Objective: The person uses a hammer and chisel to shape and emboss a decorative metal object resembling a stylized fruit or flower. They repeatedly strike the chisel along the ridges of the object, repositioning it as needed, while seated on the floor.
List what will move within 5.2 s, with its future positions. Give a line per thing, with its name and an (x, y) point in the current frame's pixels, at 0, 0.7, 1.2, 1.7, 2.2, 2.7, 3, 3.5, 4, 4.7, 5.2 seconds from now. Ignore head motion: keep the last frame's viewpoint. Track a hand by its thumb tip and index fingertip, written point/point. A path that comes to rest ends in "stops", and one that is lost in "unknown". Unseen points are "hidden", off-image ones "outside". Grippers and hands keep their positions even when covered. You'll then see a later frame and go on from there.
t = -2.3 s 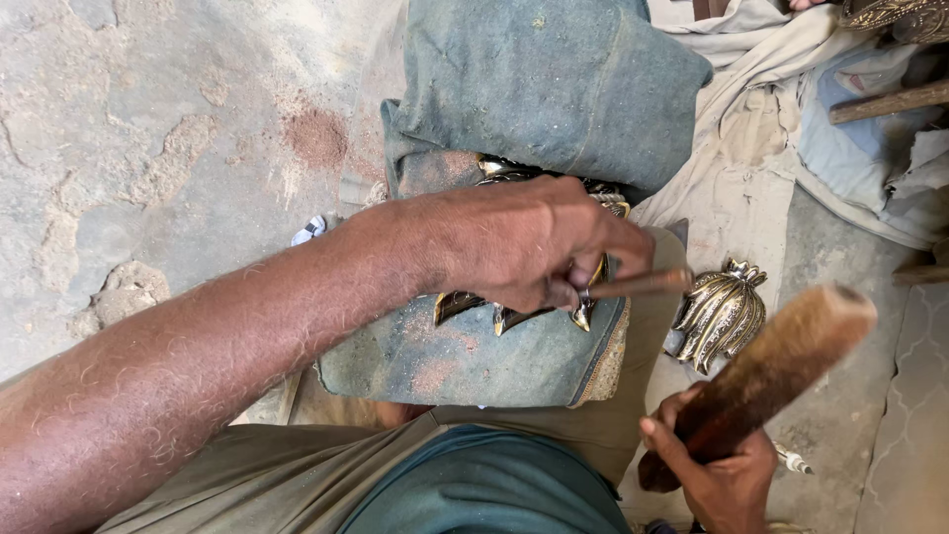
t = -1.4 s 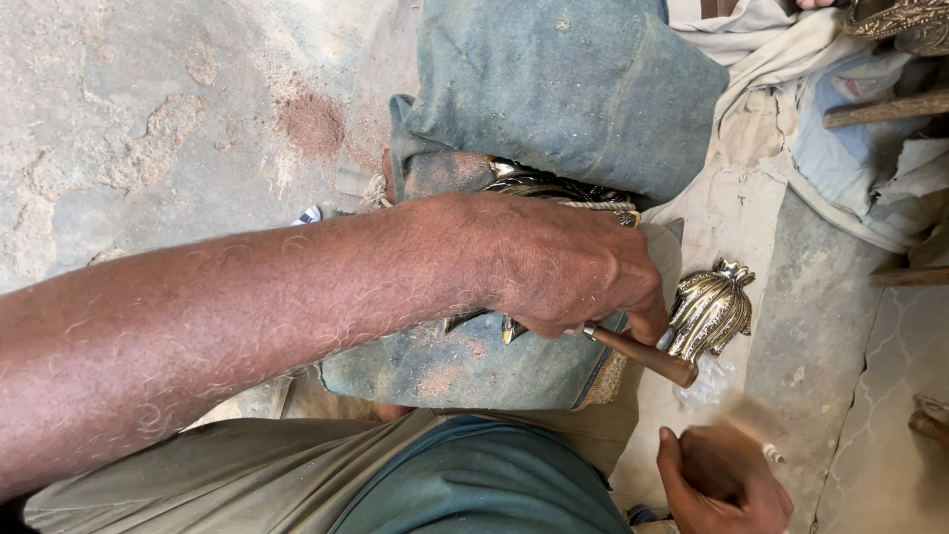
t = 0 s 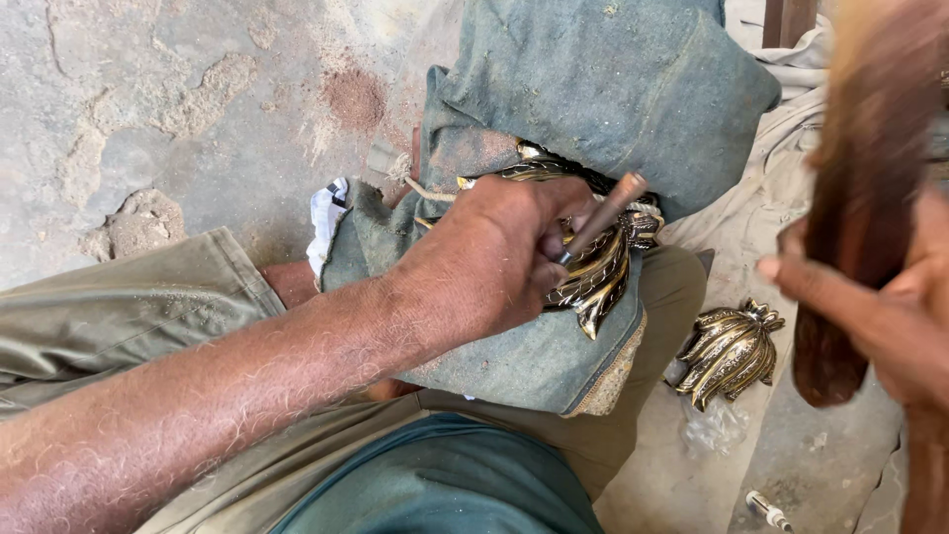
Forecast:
wooden mallet stick: (867, 185) (790, 108) (684, 147) (800, 346) (833, 376) (821, 403) (728, 412) (728, 455) (721, 455) (768, 452) (737, 474)
small metal chisel: (599, 221) (565, 204) (550, 210) (639, 247) (660, 294) (663, 324) (648, 335) (628, 357) (674, 365) (629, 321) (618, 356)
left hand: (552, 277)/(578, 233) (548, 270)/(553, 234) (542, 266)/(532, 244) (589, 295)/(618, 262) (612, 291)/(674, 273) (638, 295)/(687, 305) (614, 299)/(650, 317) (590, 310)/(639, 344) (659, 313)/(684, 338) (559, 320)/(624, 314) (554, 320)/(616, 343)
right hand: (778, 263)/(820, 194) (754, 165)/(766, 112) (772, 207)/(765, 135) (717, 379)/(741, 322) (712, 427)/(743, 401) (676, 418)/(704, 401) (664, 427)/(691, 421) (645, 432)/(668, 434) (636, 425)/(662, 426) (637, 457)/(672, 442) (641, 453)/(681, 456)

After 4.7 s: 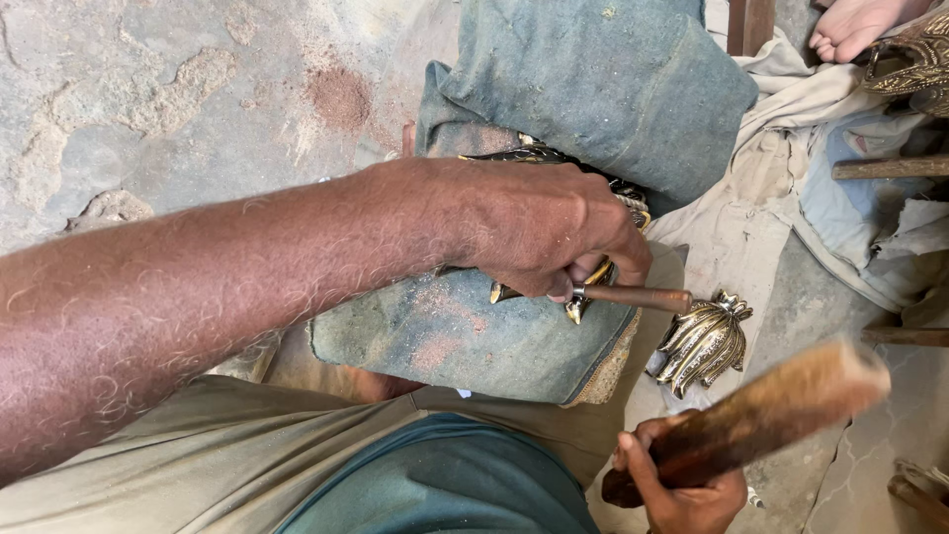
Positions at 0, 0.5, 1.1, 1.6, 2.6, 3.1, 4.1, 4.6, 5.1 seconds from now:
wooden mallet stick: (749, 423) (719, 449) (798, 472) (821, 392) (797, 140) (670, 107) (821, 126) (733, 72) (652, 87)
small metal chisel: (627, 297) (617, 332) (621, 303) (617, 268) (562, 185) (532, 183) (522, 202) (499, 183) (495, 193)
left hand: (560, 300)/(621, 291) (554, 300)/(614, 320) (550, 305)/(606, 293) (544, 283)/(621, 251) (520, 242)/(546, 199) (521, 244)/(521, 202) (523, 255)/(507, 225) (507, 247)/(494, 183) (512, 243)/(483, 222)
right hand: (627, 439)/(660, 421) (628, 437)/(666, 436) (667, 445)/(706, 434) (686, 433)/(711, 411) (735, 239)/(750, 217) (717, 188)/(708, 127) (737, 150)/(772, 168) (742, 167)/(736, 124) (732, 169)/(730, 123)

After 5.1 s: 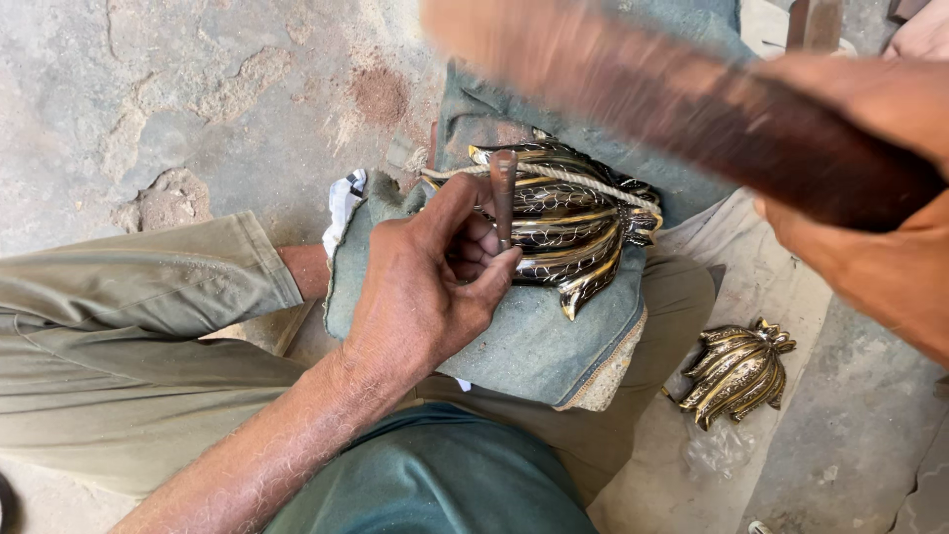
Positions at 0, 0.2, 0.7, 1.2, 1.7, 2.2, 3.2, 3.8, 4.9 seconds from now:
wooden mallet stick: (690, 107) (685, 134) (647, 181) (860, 267) (833, 410) (769, 357) (770, 395) (811, 402) (911, 80)
small metal chisel: (503, 203) (497, 200) (495, 221) (560, 210) (642, 262) (645, 287) (640, 277) (636, 295) (517, 183)
left hand: (515, 255)/(487, 231) (515, 257)/(494, 223) (514, 259)/(485, 244) (541, 267)/(536, 239) (587, 274)/(648, 239) (604, 268)/(653, 252) (583, 263)/(642, 243) (596, 264)/(667, 263) (528, 247)/(504, 203)
right hand: (772, 200)/(773, 151) (771, 200)/(758, 144) (734, 227)/(745, 150) (733, 359)/(782, 272) (710, 424)/(758, 382) (712, 397)/(745, 364) (714, 409)/(746, 391) (698, 407)/(723, 407) (814, 194)/(832, 135)

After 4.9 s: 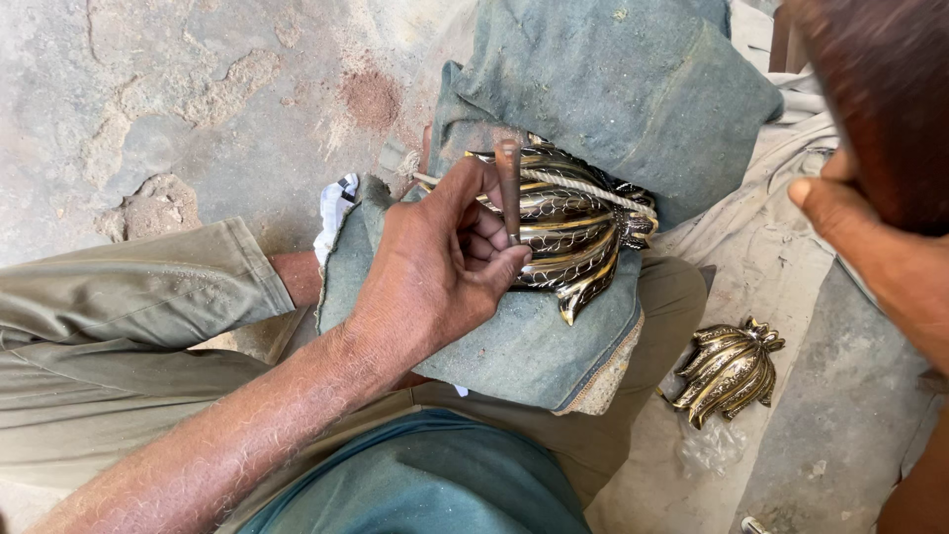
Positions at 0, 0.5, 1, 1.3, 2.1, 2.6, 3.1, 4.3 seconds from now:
wooden mallet stick: (882, 89) (663, 129) (678, 351) (582, 445) stops
small metal chisel: (510, 193) (500, 200) (409, 150) (418, 110) (511, 205) (519, 191) (515, 171) (612, 185)
large brass lotus ornament: (556, 225) (556, 225) (556, 225) (556, 225) (582, 249) (561, 240) (562, 232) (589, 249)
left hand: (522, 255)/(497, 212) (508, 258)/(489, 225) (461, 219)/(428, 184) (415, 146)/(439, 133) (500, 226)/(508, 214) (516, 214)/(519, 189) (507, 194)/(507, 170) (587, 243)/(607, 199)
right hand: (796, 197)/(811, 140) (748, 175)/(743, 85) (642, 371)/(671, 335) (622, 436)/(638, 399) (606, 314)/(647, 281) (608, 327)/(643, 295) (601, 340)/(620, 317) (641, 272)/(642, 257)

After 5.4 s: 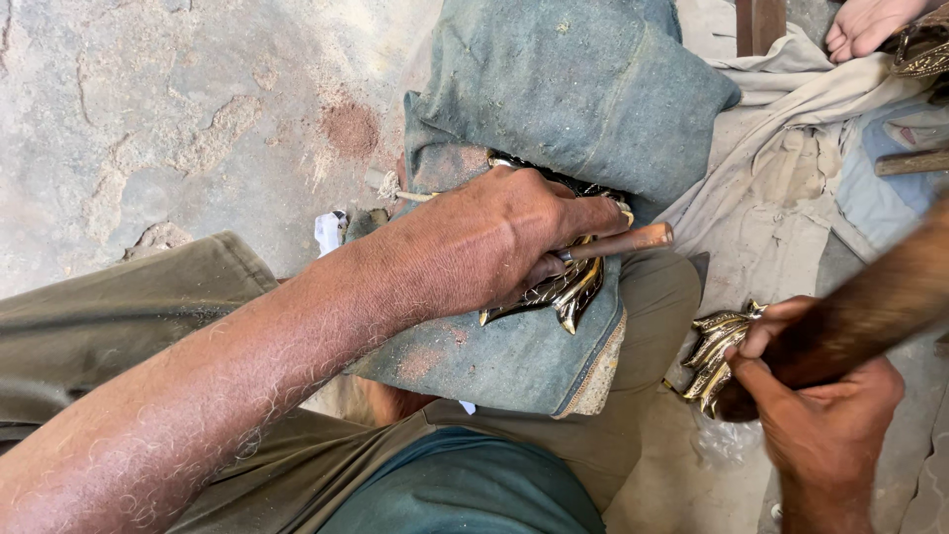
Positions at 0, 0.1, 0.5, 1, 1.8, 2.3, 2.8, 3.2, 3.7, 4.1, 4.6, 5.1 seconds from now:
wooden mallet stick: (853, 319) (745, 297) (751, 305) (850, 312) (791, 323) (817, 357) (646, 418) (569, 452) stops
small metal chisel: (614, 243) (609, 245) (612, 251) (609, 243) (603, 267) (597, 278) (398, 107) (408, 207) (514, 295) (461, 165) (625, 147) (639, 228)
large brass lotus ornament: (541, 249) (541, 249) (541, 249) (541, 249) (541, 249) (541, 249) (541, 249) (541, 249) (554, 279) (565, 243) (625, 227) (656, 292)
left hand: (566, 269)/(624, 215) (565, 269)/(621, 212) (561, 264)/(627, 210) (558, 268)/(627, 209) (559, 254)/(622, 235) (565, 245)/(632, 253) (392, 150)/(417, 124) (444, 289)/(428, 164) (529, 341)/(479, 282) (516, 200)/(457, 212) (639, 161)/(582, 148) (641, 262)/(617, 185)
right hand: (737, 353)/(761, 312) (737, 353)/(758, 318) (729, 356)/(747, 320) (733, 351)/(757, 321) (693, 355)/(722, 324) (673, 361)/(696, 337) (629, 405)/(648, 365) (616, 337)/(635, 302) (625, 325)/(665, 274) (555, 319)/(582, 264) (543, 308)/(621, 253) (613, 298)/(701, 260)

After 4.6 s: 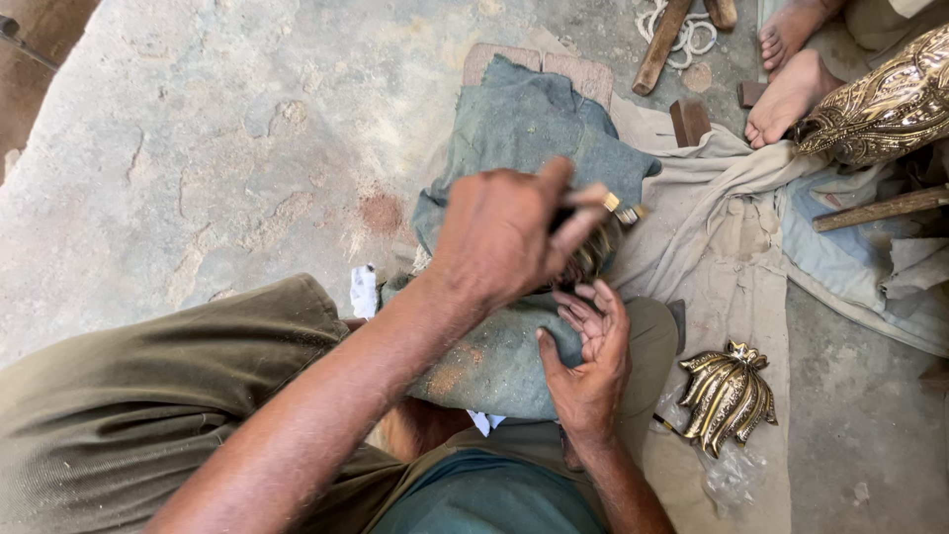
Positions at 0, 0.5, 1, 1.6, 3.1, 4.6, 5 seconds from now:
wooden mallet stick: (569, 449) (569, 449) (569, 449) (569, 449) (569, 449) hidden (619, 357)
small metal chisel: (581, 199) (596, 248) (505, 169) hidden (409, 311) (548, 222) (559, 225)
large brass lotus ornament: (581, 242) (590, 265) (549, 242) (527, 308) (473, 265) (506, 261) (506, 261)
left hand: (590, 206)/(554, 203) (600, 271)/(577, 221) (534, 178)/(503, 175) (452, 251)/(437, 275) (415, 313)/(414, 302) (558, 263)/(548, 251) (550, 263)/(555, 232)
right hand: (542, 333)/(596, 281) (595, 318)/(659, 284) (541, 360)/(547, 335) (621, 315)/(627, 283) (544, 260)/(546, 233) (546, 312)/(545, 292) (617, 352)/(631, 328)

